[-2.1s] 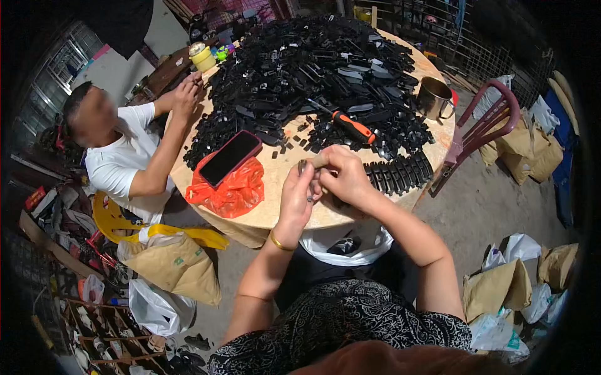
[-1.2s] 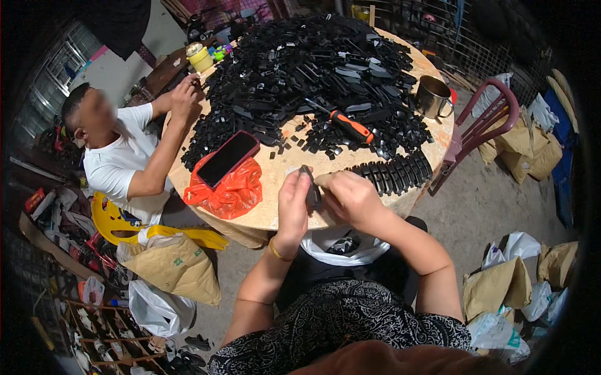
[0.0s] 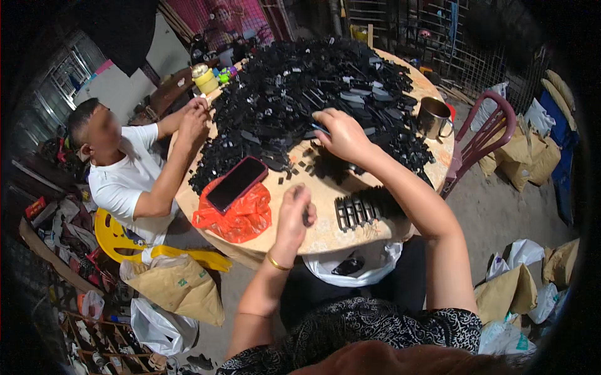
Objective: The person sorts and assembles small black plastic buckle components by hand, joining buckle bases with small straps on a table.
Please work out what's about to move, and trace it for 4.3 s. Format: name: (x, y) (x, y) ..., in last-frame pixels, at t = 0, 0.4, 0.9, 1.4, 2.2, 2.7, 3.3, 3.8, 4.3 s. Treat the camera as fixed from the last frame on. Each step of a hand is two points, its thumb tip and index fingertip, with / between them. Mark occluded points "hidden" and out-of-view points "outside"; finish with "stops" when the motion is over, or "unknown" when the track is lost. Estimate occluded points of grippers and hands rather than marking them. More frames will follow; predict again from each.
black plastic buckle: (305, 206) (339, 213) (324, 215) (309, 216) (307, 203) (310, 215) (308, 214) (313, 213) (319, 212)
black plastic buckle: (341, 214) (341, 213) (341, 213) (327, 214) (324, 213) (327, 222) (319, 218) (344, 205) (333, 221)
left hand: (305, 189)/(304, 185) (350, 217)/(334, 195) (352, 218)/(338, 197) (322, 208)/(323, 201) (312, 199)/(319, 191) (323, 208)/(320, 197) (318, 204)/(318, 194) (352, 215)/(343, 197) (337, 204)/(340, 204)
right hand: (318, 133)/(317, 116) (283, 102)/(281, 79) (307, 121)/(305, 113) (321, 164)/(316, 163) (336, 215)/(331, 202) (341, 233)/(339, 222) (353, 174)/(350, 168) (358, 185)/(351, 173) (357, 214)/(354, 204)

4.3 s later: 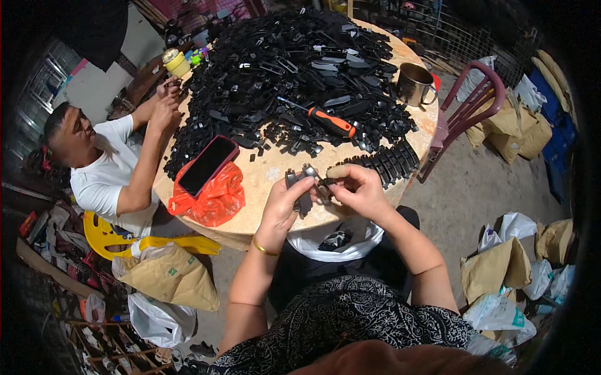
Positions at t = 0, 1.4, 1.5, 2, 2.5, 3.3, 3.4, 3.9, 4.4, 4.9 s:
row of black plastic buckles: (388, 164) (388, 164) (388, 164) (371, 174) (331, 181) (321, 188) stops
black plastic buckle: (292, 187) (289, 204) (294, 207) hidden hidden hidden hidden hidden hidden hidden
black plastic buckle: (303, 197) (298, 207) (303, 211) hidden hidden hidden hidden hidden hidden hidden
black plastic buckle: (317, 183) (312, 205) (316, 208) hidden hidden hidden hidden hidden hidden hidden
black plastic buckle: hidden (334, 186) (334, 186) (334, 186) (294, 188) (263, 196) (267, 196) (281, 200) (281, 210) (285, 216)
left hand: (310, 178)/(314, 177) (307, 195)/(306, 183) (310, 199)/(313, 187) (348, 246)/(347, 221) (322, 206)/(303, 179) (271, 188)/(263, 176) (259, 184)/(270, 170) (277, 186)/(283, 172) (288, 189)/(289, 176) (278, 191)/(275, 178)
right hand: (332, 187)/(329, 176) (328, 229)/(326, 209) (335, 231)/(329, 206) (377, 178)/(392, 152) (339, 192)/(350, 159) (306, 144)/(309, 137) (304, 155)/(303, 143) (306, 197)/(298, 187) (305, 208)/(300, 195) (311, 231)/(308, 221)

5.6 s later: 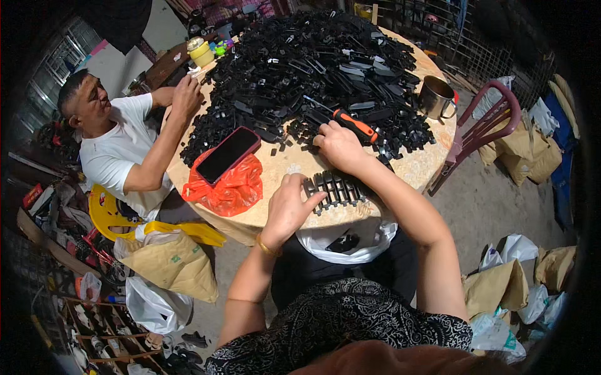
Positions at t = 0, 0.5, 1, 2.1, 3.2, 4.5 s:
black plastic buckle: (309, 192) (300, 192) (309, 192) (325, 213) (295, 187) (310, 200)
black plastic buckle: (321, 189) (321, 189) (321, 189) (321, 189) (311, 188) (324, 206)
left hand: (323, 195)/(303, 182) (291, 171)/(300, 167) (303, 178)/(310, 175) (321, 194)/(324, 192) (309, 179)/(299, 168) (315, 183)/(315, 185)
right hand: (323, 149)/(318, 141) (314, 180)/(308, 168) (322, 194)/(319, 181) (333, 160)/(336, 155) (315, 159)/(320, 151) (338, 216)/(332, 203)

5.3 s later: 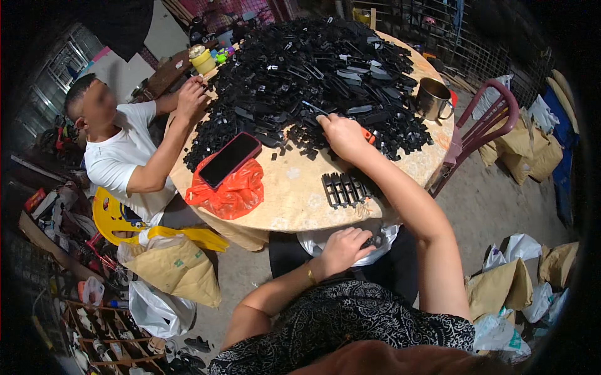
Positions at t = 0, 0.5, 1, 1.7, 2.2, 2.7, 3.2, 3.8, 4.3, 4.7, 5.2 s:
row of black plastic buckles: (353, 187) (353, 187) (353, 187) (353, 187) (353, 187) (353, 187) (353, 187) (353, 187) (353, 187) (350, 184) (365, 177)
black slotted buckle piece: hidden (285, 175) (295, 188) (308, 190) (314, 194) (307, 192) (315, 192) (297, 183) (295, 175) (300, 167) (300, 167)
left hand: (371, 251)/(367, 234) (285, 177)/(283, 168) (292, 180)/(296, 174) (296, 181)/(313, 173) (305, 185)/(318, 175) (306, 182)/(309, 175) (301, 184)/(315, 185) (301, 177)/(300, 172) (296, 169)/(299, 158) (335, 202)/(323, 176) (332, 205)/(321, 172)
right hand: (327, 129)/(321, 118) (304, 176)/(293, 151) (318, 138)/(319, 137) (323, 186)/(316, 176) (331, 196)/(324, 185) (332, 191)/(325, 177) (333, 194)/(324, 181) (351, 161)/(350, 153) (356, 154)/(351, 146) (359, 175)/(356, 163) (342, 203)/(341, 193)

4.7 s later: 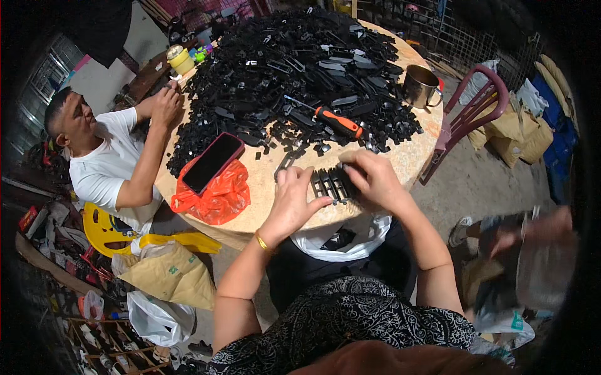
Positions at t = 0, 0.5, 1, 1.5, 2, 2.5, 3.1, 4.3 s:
row of black plastic buckles: (340, 182) (363, 173) stops
black plastic buckle: (309, 186) (313, 192) (319, 196) (318, 205) (315, 204) (294, 188) (320, 185) (312, 216)
left hand: (325, 199)/(311, 172) (322, 202)/(308, 169) (314, 197)/(314, 176) (317, 199)/(325, 187) (307, 190)/(310, 184) (280, 175)/(285, 170) (335, 188)/(318, 172) (304, 176)/(309, 169)
right hand: (348, 170)/(345, 158) (332, 201)/(331, 190) (336, 199)/(337, 190) (332, 216)/(332, 205) (329, 224)/(333, 219) (323, 165)/(322, 156) (305, 133)/(303, 129) (326, 194)/(324, 186)

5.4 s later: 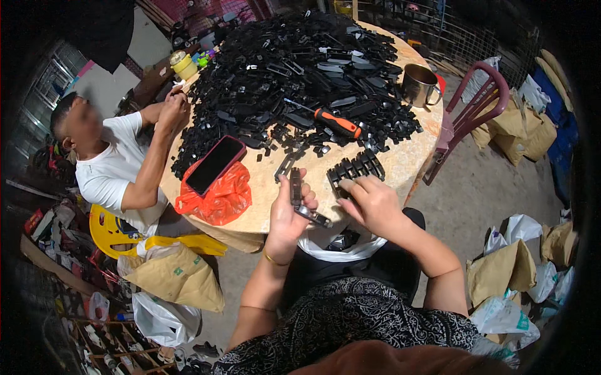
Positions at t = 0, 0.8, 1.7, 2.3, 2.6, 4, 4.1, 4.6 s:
row of black plastic buckles: (359, 169) (359, 169) (359, 169) (359, 169) (359, 169) (329, 184) (321, 184) (330, 184)
black plastic buckle: (296, 187) (290, 197) (291, 204) (295, 203) (293, 200) hidden hidden hidden
black plastic buckle: (335, 183) (300, 182) (302, 194) (308, 198) (308, 204) hidden hidden hidden
left hand: (279, 174)/(302, 170) (291, 180)/(300, 178) (285, 182)/(298, 177) (298, 187)/(301, 182) (300, 190)/(305, 184) (362, 240)/(362, 220) (363, 247)/(365, 225) (317, 188)/(302, 179)
right hand: (344, 203)/(346, 186) (313, 198)/(319, 193) (297, 148)/(298, 145) (315, 197)/(321, 187) (322, 210)/(320, 194) (330, 206)/(335, 174) (324, 203)/(327, 174) (300, 133)/(295, 128)

